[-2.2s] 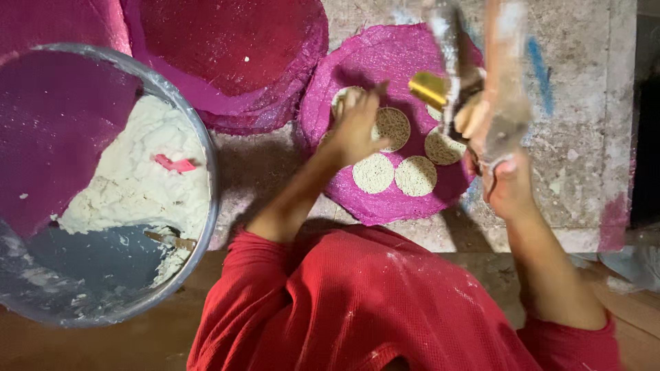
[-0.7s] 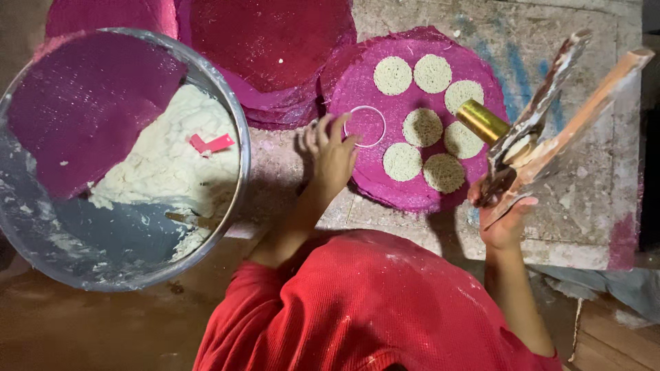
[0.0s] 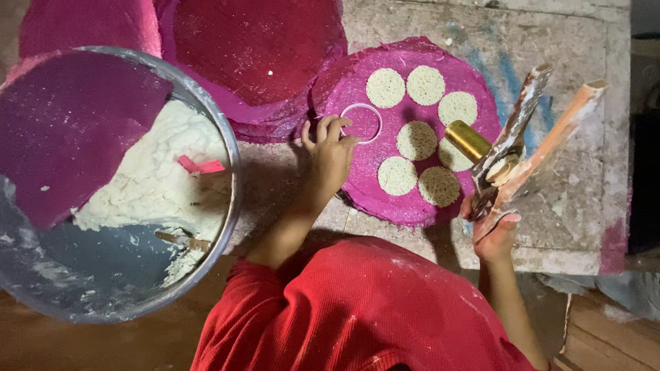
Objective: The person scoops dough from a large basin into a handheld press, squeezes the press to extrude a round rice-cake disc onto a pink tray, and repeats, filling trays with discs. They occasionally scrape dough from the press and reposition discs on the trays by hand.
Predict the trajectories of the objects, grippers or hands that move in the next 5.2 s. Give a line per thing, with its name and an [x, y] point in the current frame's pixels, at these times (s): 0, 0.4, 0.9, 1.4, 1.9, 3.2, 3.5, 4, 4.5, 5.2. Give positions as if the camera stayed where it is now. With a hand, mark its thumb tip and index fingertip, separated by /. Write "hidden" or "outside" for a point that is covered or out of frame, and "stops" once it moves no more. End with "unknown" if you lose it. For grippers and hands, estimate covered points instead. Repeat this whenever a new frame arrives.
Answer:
wooden dough press with brass barrel: [502, 167] [472, 148] [387, 101] [372, 103] [357, 93] [404, 59] [435, 68] [509, 109] [517, 132] [303, 293]
white plastic ring mold: [360, 124] [355, 114] [354, 116] [354, 116] [354, 116] [354, 116] [355, 113] [358, 145] [359, 147] [361, 156]
left hand: [357, 144]/[359, 142] [353, 138]/[353, 131] [287, 36]/[318, 49] [280, 57]/[304, 71] [262, 38]/[288, 54] [331, 103]/[331, 85] [364, 138]/[341, 77] [363, 170]/[343, 113] [368, 176]/[336, 117] [294, 298]/[303, 260]
right hand: [520, 223]/[479, 193] [500, 202]/[463, 184] [431, 101]/[439, 140] [404, 97]/[428, 127] [388, 96]/[401, 117] [439, 68]/[432, 99] [467, 92]/[444, 116] [529, 144]/[493, 143] [527, 176]/[492, 168] [340, 292]/[334, 249]

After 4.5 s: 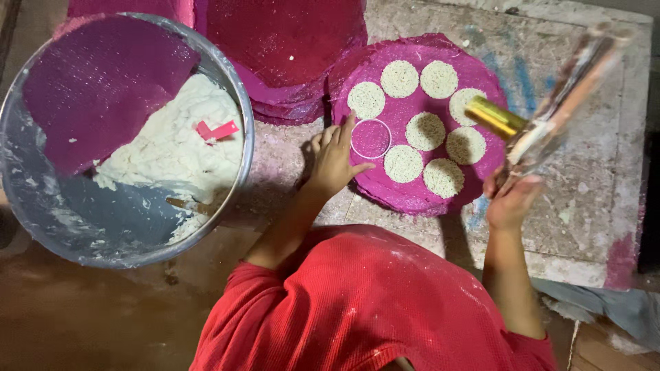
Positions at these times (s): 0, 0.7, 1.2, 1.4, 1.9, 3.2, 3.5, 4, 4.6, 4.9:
wooden dough press with brass barrel: [528, 136] [300, 262] [143, 207] [181, 182] [100, 185] [164, 186] [187, 178] [165, 170] [140, 163] [146, 162]
flat brown dough spatula: [192, 205] [192, 205] hidden hidden hidden [210, 142] [181, 172] [151, 172] [117, 173] [116, 177]
left hand: [376, 170]/[351, 110] [291, 269]/[304, 234] [158, 223]/[173, 200] [176, 218]/[204, 192] [127, 182]/[97, 175] [185, 186]/[152, 156] [210, 180]/[198, 160] [196, 172]/[174, 145] [166, 162]/[138, 148] [171, 163]/[127, 140]
right hand: [536, 180]/[501, 172] [336, 259]/[334, 219] [309, 154]/[299, 129] [222, 72]/[203, 84] [256, 193]/[267, 182] [234, 134]/[231, 130] [207, 175]/[201, 170] [187, 173]/[175, 171] [179, 149]/[165, 145] [151, 161]/[144, 156]

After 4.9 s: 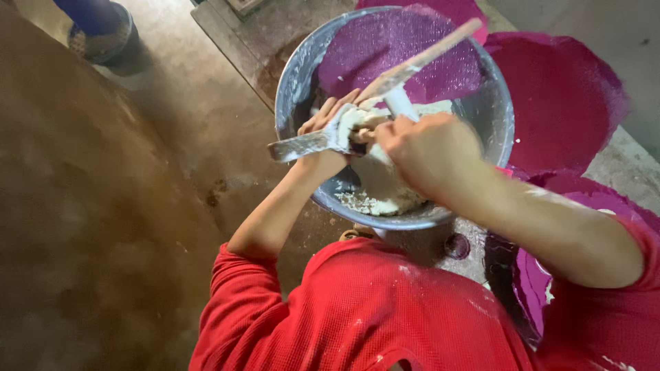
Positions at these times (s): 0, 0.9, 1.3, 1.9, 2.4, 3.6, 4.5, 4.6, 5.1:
wooden dough press with brass barrel: [351, 124] [350, 95] [330, 88] [433, 140] [542, 208] [601, 365] [593, 276] [591, 266] [584, 261]
flat brown dough spatula: [366, 132] [392, 121] [406, 156] [394, 164] [382, 173] stops
left hand: [364, 139]/[356, 100] [349, 109]/[349, 78] [329, 79]/[295, 34] [435, 134]/[443, 91] [539, 217]/[541, 140] [520, 355]/[539, 340] [549, 184]/[572, 188] [538, 172]/[552, 175] [522, 174]/[534, 178]
right hand: [399, 141]/[397, 134] [403, 142]/[401, 120] [421, 166]/[415, 146] [447, 133]/[453, 124] [562, 241]/[562, 222] outside [622, 324]/[577, 328] [612, 312]/[571, 332] [591, 292]/[564, 330]

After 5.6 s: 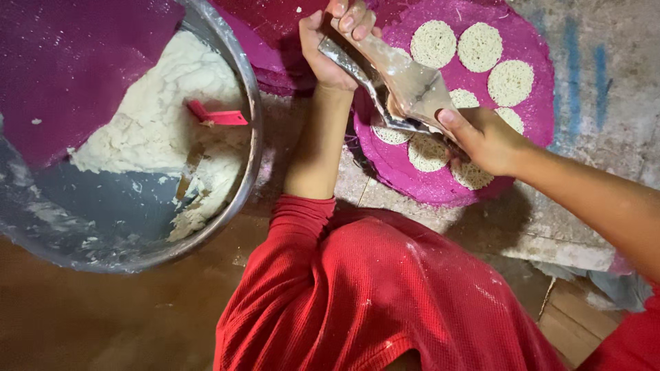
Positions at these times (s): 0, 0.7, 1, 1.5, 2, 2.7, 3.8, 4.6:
wooden dough press with brass barrel: [407, 95] [426, 84] [433, 90] [593, 149] [423, 19] [269, 8] stops
white plastic ring mold: [393, 122] [393, 122] [393, 122] [393, 116] [299, 151] [288, 160] stops
round pink mesh tray with dough discs: [457, 103] [457, 103] [457, 103] [457, 103] [457, 103] [457, 103] [435, 89] [481, 97]
left hand: [319, 16]/[334, 21] [343, 4]/[360, 6] [355, 51]/[360, 37] [394, 135]/[373, 78] [314, 160]/[281, 123] [341, 97]/[349, 83] [340, 77]/[329, 73] [384, 50]/[379, 52]
right hand: [447, 112]/[449, 146] [464, 96]/[469, 129] [477, 143]/[452, 145] [579, 206]/[549, 162] [410, 73]/[430, 50] [507, 49]/[528, 29] [499, 73]/[520, 66] [548, 69]/[552, 51]

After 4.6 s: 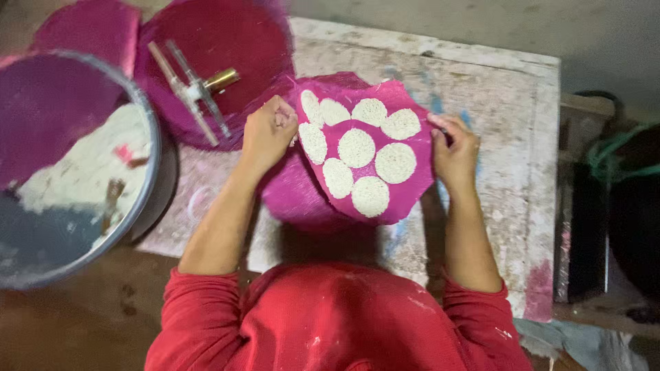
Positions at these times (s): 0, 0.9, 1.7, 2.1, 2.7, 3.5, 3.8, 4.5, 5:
wooden dough press with brass barrel: [196, 91] [196, 91] [196, 91] [196, 91] [196, 91] [196, 91] [202, 90] [374, 122] [456, 182]
white plastic ring mold: [203, 203] [203, 203] [203, 203] [203, 203] [203, 203] [203, 203] [225, 203] [230, 187] [230, 187]
round pink mesh tray with dough discs: [361, 149] [483, 159] [471, 182] [480, 167] [473, 118] stops
left hand: [294, 119]/[290, 121] [428, 130]/[420, 131] [445, 116]/[444, 116] [450, 111]/[445, 109] [273, 150]/[272, 136] [253, 213]/[241, 197] [271, 213]/[262, 197] [260, 193]/[258, 190] [250, 210]/[250, 204]
right hand: [435, 132]/[432, 119] [542, 170]/[549, 155] [528, 151]/[531, 139] [551, 136]/[550, 134] [358, 91]/[358, 78] [240, 126]/[250, 88] [239, 126]/[255, 77] [391, 181]/[406, 164] [451, 228]/[463, 215]

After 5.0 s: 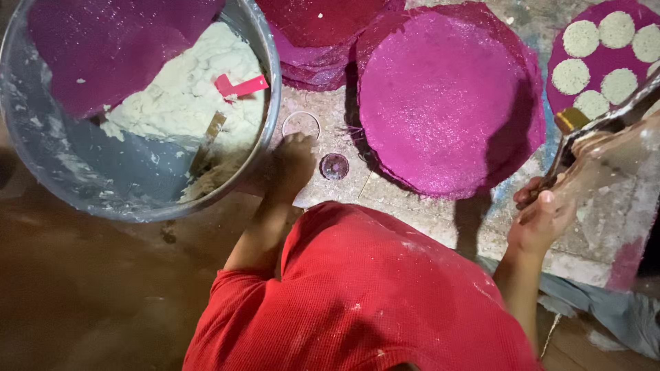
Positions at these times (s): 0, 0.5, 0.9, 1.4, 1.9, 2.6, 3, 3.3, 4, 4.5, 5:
wooden dough press with brass barrel: [596, 149] [590, 129] [560, 130] [439, 103] [413, 101] [409, 99] [433, 88] [449, 65] [255, 251] [54, 224] [66, 164]
white plastic ring mold: [300, 128] [301, 131] [397, 116] stops
flat brown dough spatula: [207, 144] [207, 144] [207, 144] [207, 144] [207, 144] [207, 144] [207, 144] [207, 144] [207, 144] [207, 144] [224, 155]
left hand: [313, 155]/[314, 149] [304, 145]/[302, 144] [383, 137]/[388, 132] [347, 23]/[381, 38] [331, 40]/[355, 56] [335, 37]/[358, 54] [381, 52]/[411, 78] [393, 57]/[384, 50] [308, 196]/[319, 182] [153, 217]/[174, 194] [172, 158]/[137, 146]
right hand: [546, 195]/[554, 182] [537, 186]/[547, 166] [533, 186]/[524, 166] [482, 108]/[475, 153] [447, 101]/[458, 139] [446, 104]/[455, 134] [470, 97]/[474, 131] [477, 83]/[476, 108] [345, 215]/[345, 174] [277, 78]/[256, 83] [256, 141]/[248, 118]

